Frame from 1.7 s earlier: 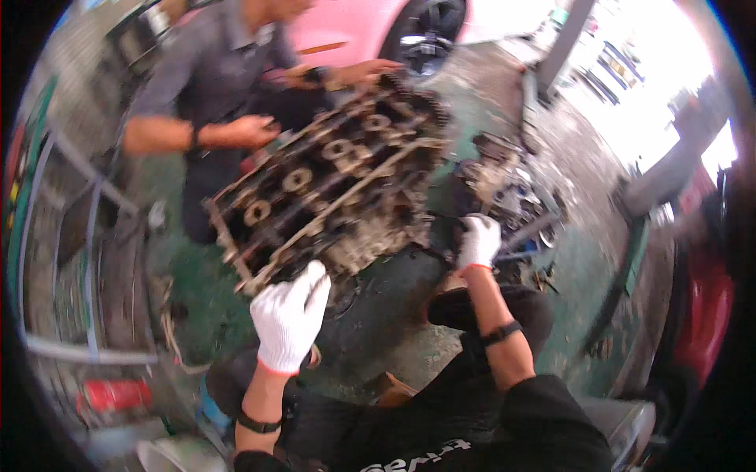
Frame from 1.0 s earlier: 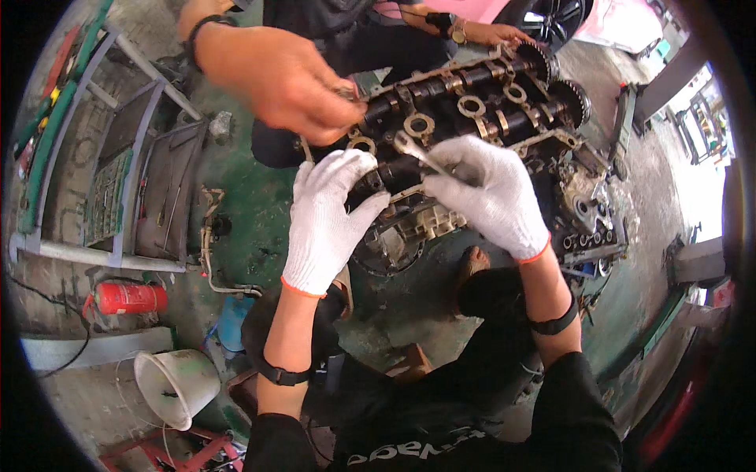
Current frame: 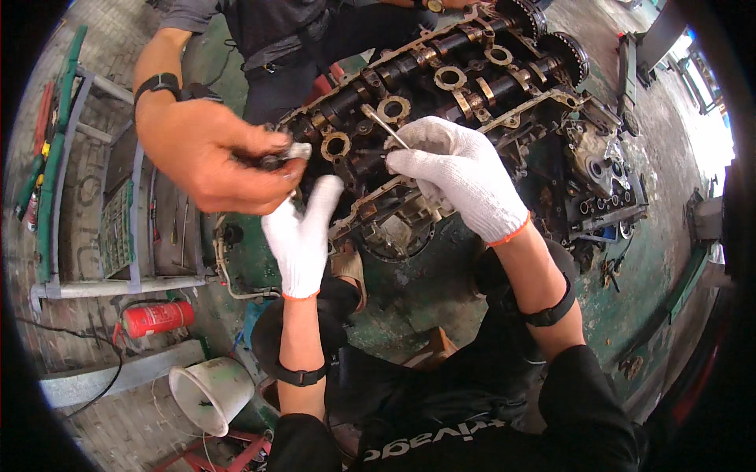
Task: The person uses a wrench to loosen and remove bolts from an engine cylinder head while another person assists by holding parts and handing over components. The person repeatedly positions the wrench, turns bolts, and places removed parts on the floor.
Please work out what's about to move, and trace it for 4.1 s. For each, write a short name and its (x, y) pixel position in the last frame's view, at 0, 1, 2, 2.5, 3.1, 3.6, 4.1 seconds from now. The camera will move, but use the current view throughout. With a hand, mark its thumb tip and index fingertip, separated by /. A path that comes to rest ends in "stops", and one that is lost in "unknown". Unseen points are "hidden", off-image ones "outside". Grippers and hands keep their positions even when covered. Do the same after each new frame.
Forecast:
silver combination wrench: (392, 132) (400, 134) (354, 164) (346, 161) hidden hidden hidden
left hand: (321, 180)/(297, 149) (361, 199)/(339, 165) (366, 192)/(347, 166) (359, 187)/(349, 168) (321, 202)/(311, 165) (314, 202)/(301, 171) (321, 199)/(301, 166)
right hand: (395, 161)/(396, 150) (403, 161)/(402, 144) (373, 177)/(360, 156) (359, 176)/(341, 148) (329, 203)/(317, 173) (333, 190)/(326, 171) (333, 191)/(319, 166)

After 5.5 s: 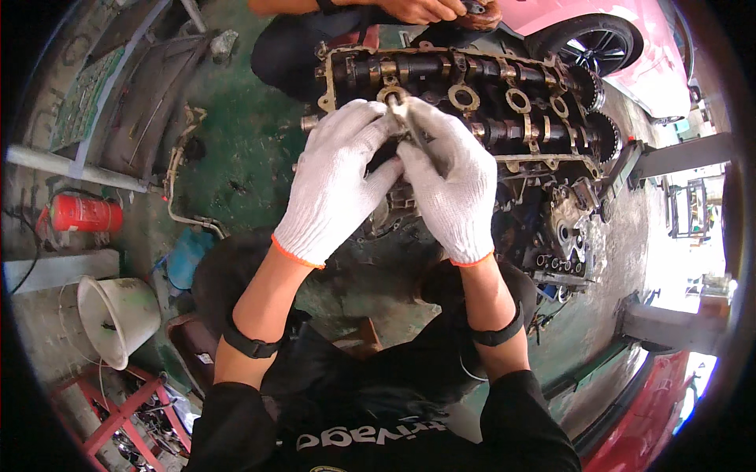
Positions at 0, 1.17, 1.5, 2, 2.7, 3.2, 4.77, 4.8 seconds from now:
silver combination wrench: (415, 131) (420, 131) (427, 128) (463, 138) (471, 161) (424, 200) (428, 186) (424, 200)
left hand: (393, 162)/(388, 125) (393, 159)/(395, 125) (398, 165)/(398, 127) (384, 125)/(376, 111) (375, 137)/(381, 125) (383, 155)/(394, 133) (373, 166)/(405, 131) (373, 165)/(405, 131)
right hand: (401, 150)/(411, 105) (405, 150)/(422, 110) (407, 152)/(431, 101) (457, 165)/(457, 131) (552, 153)/(537, 138) (457, 234)/(432, 211) (453, 230)/(441, 180) (445, 240)/(432, 185)

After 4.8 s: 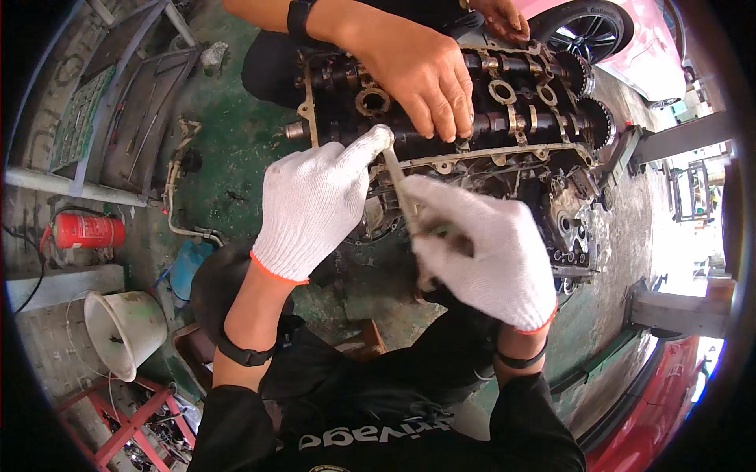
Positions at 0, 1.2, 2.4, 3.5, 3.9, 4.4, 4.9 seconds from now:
silver combination wrench: (405, 201) (398, 182) (399, 212) (436, 167) (445, 155) (368, 200) (415, 181)
left hand: (356, 169)/(384, 132) (351, 165)/(387, 124) (361, 169)/(387, 123) (388, 153)/(380, 128) (390, 163)/(381, 134) (357, 158)/(382, 127) (362, 154)/(367, 123)
right hand: (430, 239)/(412, 185) (416, 232)/(389, 192) (438, 249)/(421, 219) (474, 175)/(464, 161) (505, 155)/(495, 140) (356, 244)/(343, 238) (434, 209)/(418, 189)

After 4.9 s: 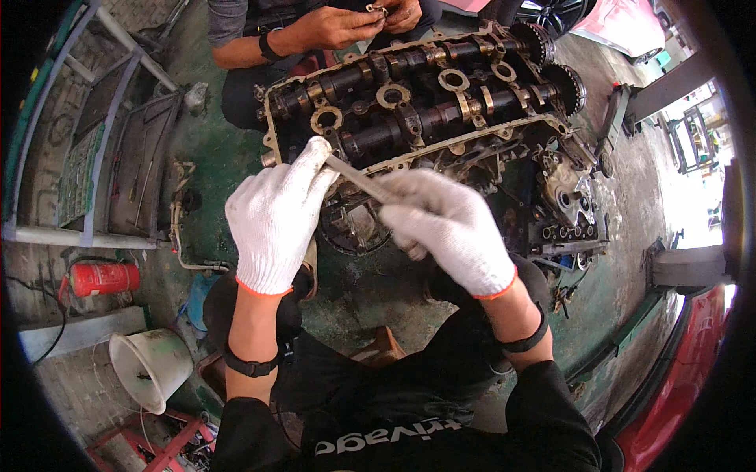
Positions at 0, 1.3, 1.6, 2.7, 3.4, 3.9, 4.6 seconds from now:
silver combination wrench: (371, 188) (362, 206) (319, 214) (393, 165) (324, 211) (309, 225) (396, 161)
left hand: (323, 171)/(319, 142) (335, 145)/(326, 160) (328, 143)/(320, 163) (331, 144)/(329, 177) (330, 146)/(325, 180) (309, 143)/(318, 169) (330, 148)/(324, 181)
right hand: (391, 211)/(378, 194) (380, 233)/(361, 220) (299, 264)/(290, 265) (449, 162)/(418, 151) (316, 261)/(303, 256) (300, 279)/(291, 267) (449, 148)/(419, 143)

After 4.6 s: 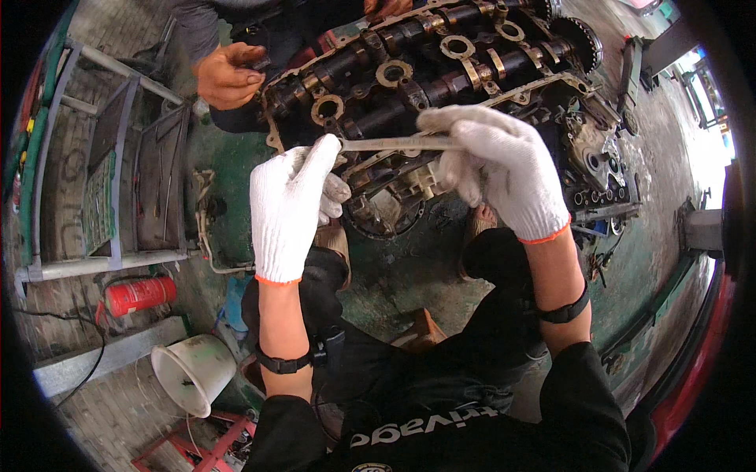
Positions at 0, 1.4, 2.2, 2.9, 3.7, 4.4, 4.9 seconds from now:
silver combination wrench: (404, 144) (398, 110) (380, 185) (353, 193) (411, 155) (394, 158) (393, 151)
left hand: (334, 139)/(334, 174) (317, 142)/(323, 160) (330, 140)/(324, 137) (304, 152)/(312, 146) (319, 140)/(319, 121) (330, 136)/(308, 114) (329, 134)/(318, 123)
right hand: (460, 122)/(427, 120) (469, 87)/(453, 63) (399, 223)/(377, 172) (369, 256)/(351, 193) (449, 159)/(433, 153) (421, 159)/(410, 158) (438, 146)/(425, 145)

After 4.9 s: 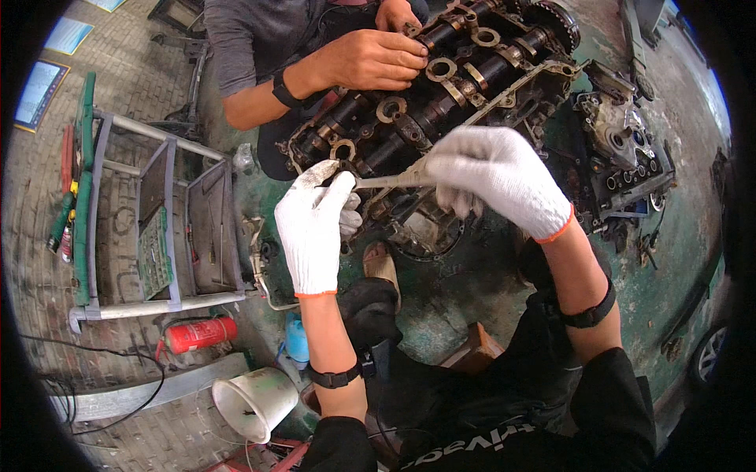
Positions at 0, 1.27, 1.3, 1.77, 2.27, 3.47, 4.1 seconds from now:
silver combination wrench: (397, 181) (395, 214) (395, 214) (409, 174) (406, 175) (405, 184) (372, 234)
right hand: (433, 168)/(426, 169) (437, 238)/(430, 255) (440, 236)/(431, 253) (466, 151)/(461, 181) (450, 170)/(442, 172) (442, 177)/(428, 175) (382, 271)/(383, 287)

